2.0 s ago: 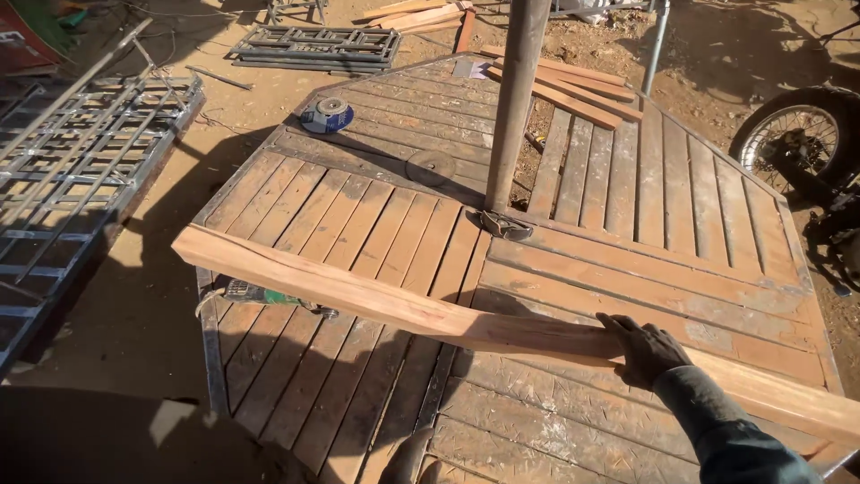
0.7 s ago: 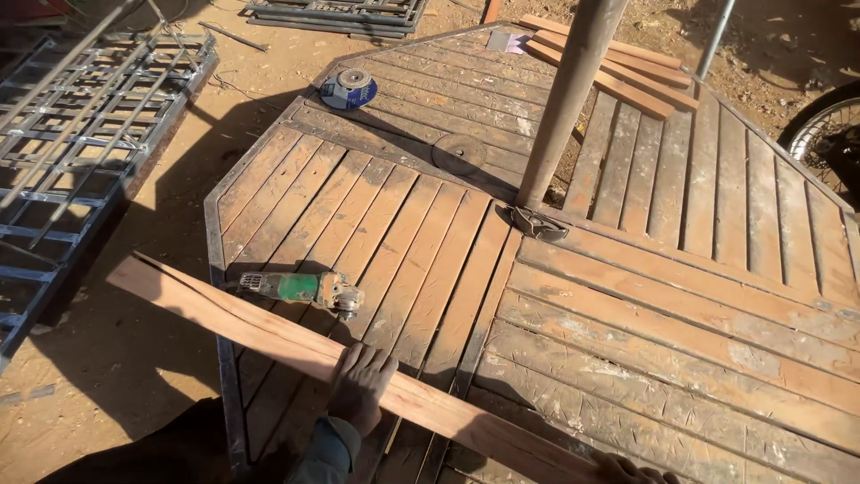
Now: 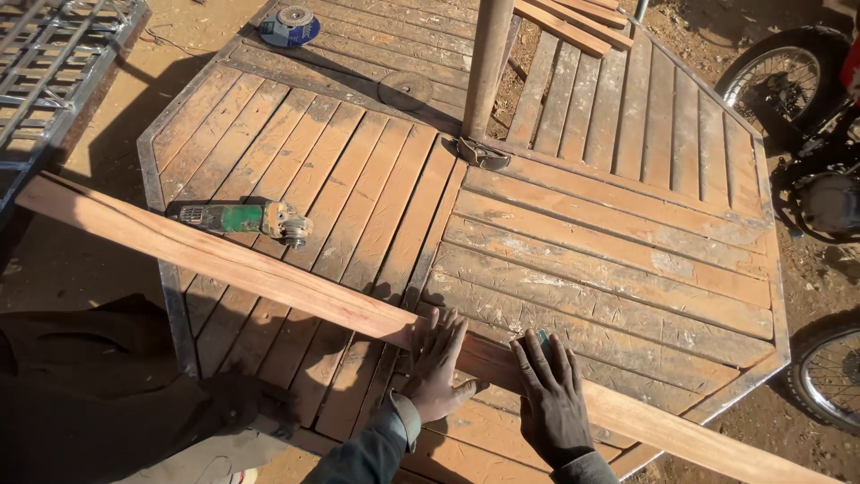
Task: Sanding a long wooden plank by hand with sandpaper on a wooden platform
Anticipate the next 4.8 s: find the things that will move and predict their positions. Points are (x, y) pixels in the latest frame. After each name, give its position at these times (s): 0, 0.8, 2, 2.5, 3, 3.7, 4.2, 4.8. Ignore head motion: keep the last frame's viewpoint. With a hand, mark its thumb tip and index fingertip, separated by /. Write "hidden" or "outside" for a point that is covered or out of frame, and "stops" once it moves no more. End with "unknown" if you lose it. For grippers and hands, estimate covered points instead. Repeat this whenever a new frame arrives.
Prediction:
long curved wooden plank: (450, 346) (456, 345) (439, 337) (434, 338) (443, 344) (435, 339) stops
piece of green-backed sandpaper: (542, 343) (540, 367) (480, 339) (516, 342) (428, 304) (291, 248) (383, 323) (395, 320)
left hand: (482, 383)/(465, 318) (526, 417)/(527, 378) (459, 379)/(476, 332) (489, 376)/(515, 339) (426, 340)/(435, 309) (303, 287)/(298, 251) (359, 330)/(379, 311) (373, 338)/(387, 311)
right hand: (527, 399)/(515, 341) (564, 379)/(571, 321) (546, 369)/(542, 341) (538, 363)/(539, 344) (537, 359)/(541, 345) (544, 358)/(541, 346) stops

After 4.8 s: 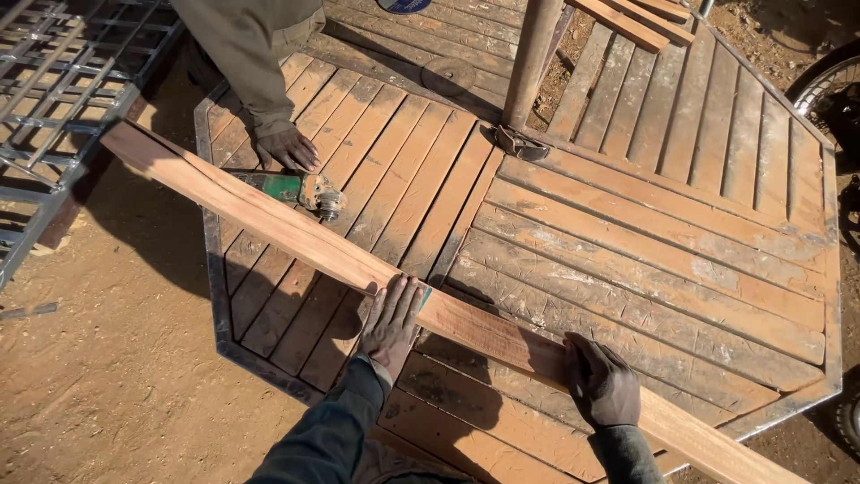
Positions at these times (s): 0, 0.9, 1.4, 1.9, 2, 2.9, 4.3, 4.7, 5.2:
long curved wooden plank: (457, 321) (446, 316) (439, 313) (427, 307) (425, 307) (426, 306) (446, 315) (452, 319) (445, 321)
piece of green-backed sandpaper: (421, 296) (286, 216) (266, 213) (119, 138) (116, 137) (251, 217) hidden (446, 307) (496, 331)
left hand: (398, 312)/(414, 286) (291, 264)/(280, 212) (289, 262)/(257, 213) (163, 164)/(108, 136) (158, 164)/(107, 134) (320, 261)/(262, 221) (356, 278)/(381, 245) (429, 356)/(451, 311) (480, 395)/(475, 321)
right hand: (569, 352)/(566, 340) (569, 351)/(564, 341) (570, 351)/(562, 343) (567, 351)/(558, 341) (566, 348)/(556, 337) (564, 347)/(556, 339) (566, 349)/(561, 340) (565, 350)/(560, 339) (476, 402)/(486, 348)

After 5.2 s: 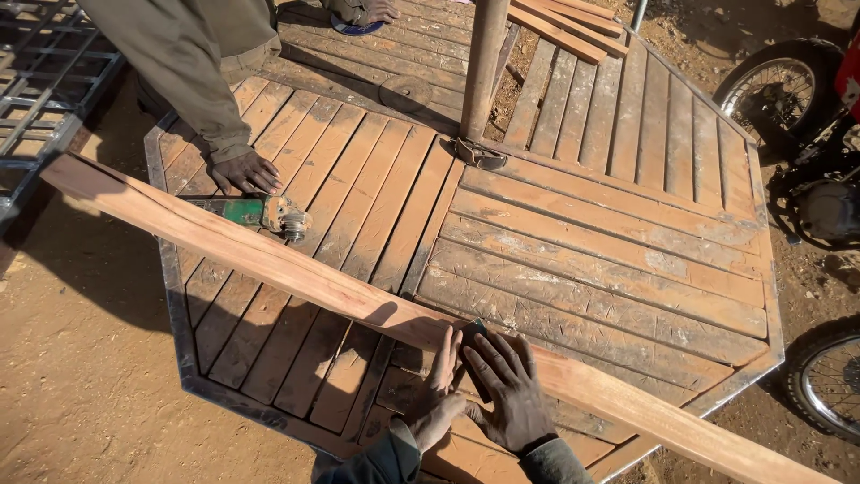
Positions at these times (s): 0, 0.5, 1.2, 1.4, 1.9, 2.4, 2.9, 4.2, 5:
piece of green-backed sandpaper: (473, 333) (534, 376) (466, 336) (450, 328) (551, 392) (443, 327) (525, 356) (627, 389) (751, 456)
left hand: (463, 398)/(453, 325) (378, 323)/(397, 285) (387, 319)/(402, 292) (389, 332)/(400, 295) (393, 333)/(404, 292) (390, 330)/(401, 292) (387, 327)/(401, 292) (392, 338)/(404, 291) (386, 336)/(396, 286)
right hand: (459, 405)/(465, 351) (568, 403)/(533, 382) (457, 380)/(439, 343) (442, 371)/(423, 337) (536, 423)/(519, 387) (436, 369)/(418, 336) (507, 398)/(487, 357) (599, 447)/(614, 390) (686, 471)/(755, 452)

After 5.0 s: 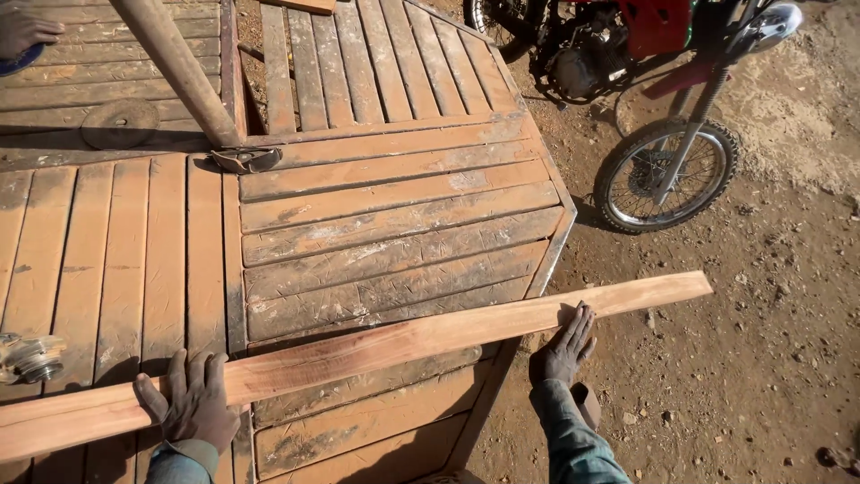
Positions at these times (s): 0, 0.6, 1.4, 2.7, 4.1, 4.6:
long curved wooden plank: (266, 376) (272, 372) (274, 370) (256, 383) (263, 429) (294, 395)
piece of green-backed sandpaper: (580, 315) (515, 316) (537, 300) (451, 324) hidden (594, 317)
left hand: (240, 411)/(219, 356) (242, 413)/(222, 355) (232, 413)/(224, 358) (400, 366)/(366, 324) (390, 415)/(380, 359) (399, 396)/(377, 356)
right hand: (549, 354)/(581, 311) (494, 349)/(502, 320) (516, 351)/(533, 298) (437, 381)/(416, 328) (388, 406)/(385, 354) (566, 363)/(579, 311)

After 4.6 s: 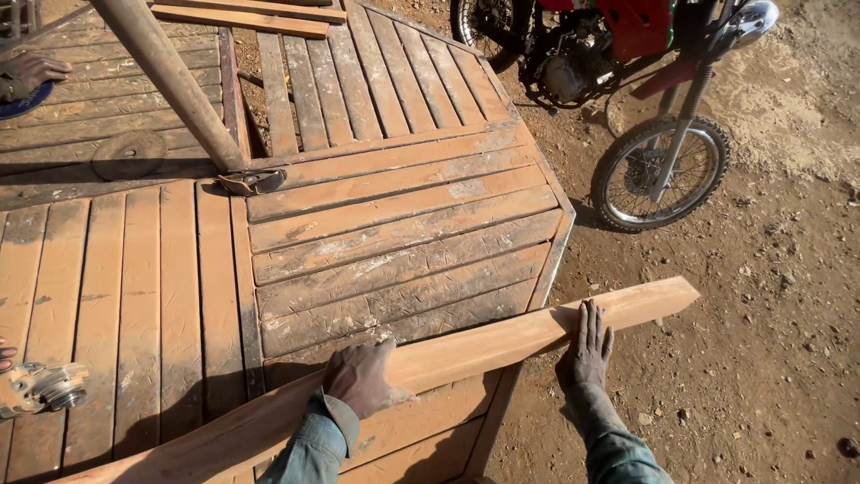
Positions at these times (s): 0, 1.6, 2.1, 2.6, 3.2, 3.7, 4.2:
long curved wooden plank: (309, 403) (370, 392) (442, 381) (387, 353) (307, 383) (259, 391) (248, 391)
piece of green-backed sandpaper: (597, 312) hidden hidden hidden (472, 329) (460, 310) (449, 303)
right hand: (573, 359)/(582, 306) (677, 319)/(693, 282) (674, 330)/(689, 290) (608, 362)/(622, 318) (462, 389)/(438, 334) (434, 353)/(427, 321) (430, 347)/(416, 315)

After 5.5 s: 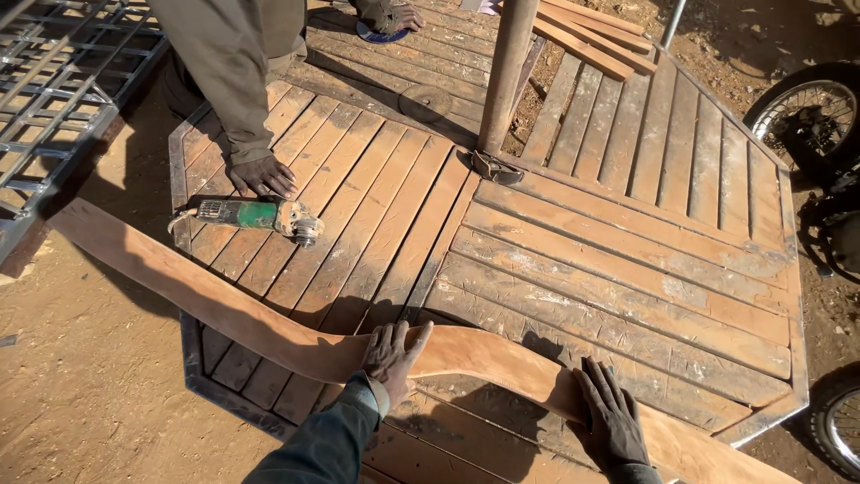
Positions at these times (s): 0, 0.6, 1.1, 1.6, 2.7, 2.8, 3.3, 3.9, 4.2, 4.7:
long curved wooden plank: (410, 352) (393, 358) (392, 362) (403, 366) (417, 357) (415, 360) (404, 401) (393, 397) (398, 399) (394, 391)
piece of green-backed sandpaper: (609, 372) (585, 406) (614, 394) hidden hidden hidden hidden (536, 395) (534, 398) (394, 353)
left hand: (399, 379)/(430, 325) (404, 386)/(401, 344) (387, 402)/(387, 329) (394, 412)/(394, 334) (386, 406)/(383, 326) (372, 401)/(378, 326) (366, 428)/(377, 372) (372, 425)/(374, 378) (374, 424)/(377, 373) (379, 418)/(370, 369)
right hand: (568, 423)/(578, 370) (549, 441)/(564, 402) (571, 432)/(596, 386) (594, 415)/(598, 361) (604, 367)/(588, 329) (606, 369)/(590, 329) (611, 442)/(596, 388) (540, 414)/(541, 413) (540, 409)/(529, 375) (415, 424)/(408, 408)

